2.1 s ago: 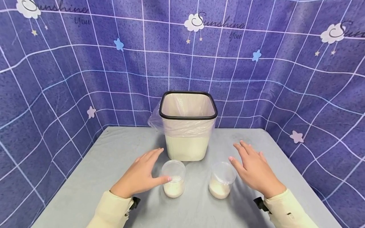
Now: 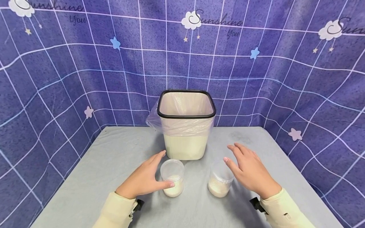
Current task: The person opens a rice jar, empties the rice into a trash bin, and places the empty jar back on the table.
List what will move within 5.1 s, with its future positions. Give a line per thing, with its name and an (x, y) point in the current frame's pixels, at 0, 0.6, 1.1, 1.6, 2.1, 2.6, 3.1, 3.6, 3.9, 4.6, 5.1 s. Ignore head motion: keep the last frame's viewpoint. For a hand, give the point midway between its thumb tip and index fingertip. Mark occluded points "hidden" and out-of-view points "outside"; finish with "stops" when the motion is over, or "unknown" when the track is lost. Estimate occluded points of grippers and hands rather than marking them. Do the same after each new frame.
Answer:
left hand: (165, 166) (166, 167) (167, 169) (168, 171) (167, 173) (167, 173) (169, 175) (169, 174) (170, 175) stops
right hand: (222, 152) (221, 152) (219, 153) (218, 154) (217, 155) (217, 156) (216, 156) stops

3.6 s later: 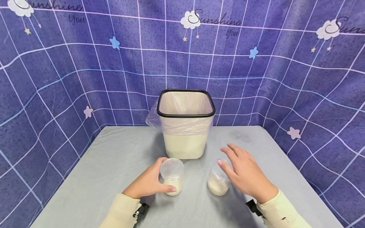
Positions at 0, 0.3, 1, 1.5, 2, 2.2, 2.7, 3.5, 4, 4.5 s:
right hand: (216, 155) (216, 156) (214, 157) (214, 157) (211, 157) (211, 157) (208, 158) (207, 157) (206, 159) (203, 161)

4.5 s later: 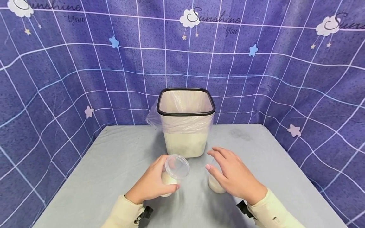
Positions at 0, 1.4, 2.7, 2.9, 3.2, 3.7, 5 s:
clear plastic rice jar: (173, 175) (178, 176) (180, 177) (181, 178) (181, 178) (183, 179) (185, 181)
clear plastic jar lid: (177, 167) (182, 168) (185, 170) (186, 171) (186, 171) (189, 172) (191, 173)
left hand: (174, 173) (178, 175) (180, 175) (181, 176) (181, 176) (183, 178) (184, 179)
right hand: (204, 159) (199, 161) (191, 166) (191, 166) (191, 165) (190, 165) (183, 166)

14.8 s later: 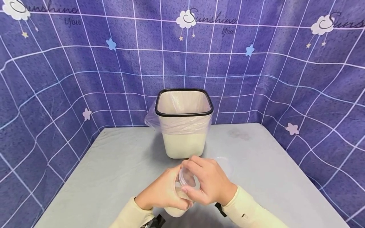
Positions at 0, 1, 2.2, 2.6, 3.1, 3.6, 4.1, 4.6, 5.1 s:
clear plastic rice jar: (182, 189) (186, 183) (186, 180) (186, 180) (186, 181) (186, 182) (186, 183) (185, 184) (184, 186)
clear plastic jar lid: (190, 178) (193, 174) (192, 171) (192, 171) (192, 172) (192, 173) stops
left hand: (189, 190) (189, 180) (185, 178) (185, 179) (186, 180) (186, 181) (187, 182) stops
right hand: (179, 178) (180, 170) (181, 169) (182, 169) (182, 170) (182, 171) (182, 172) stops

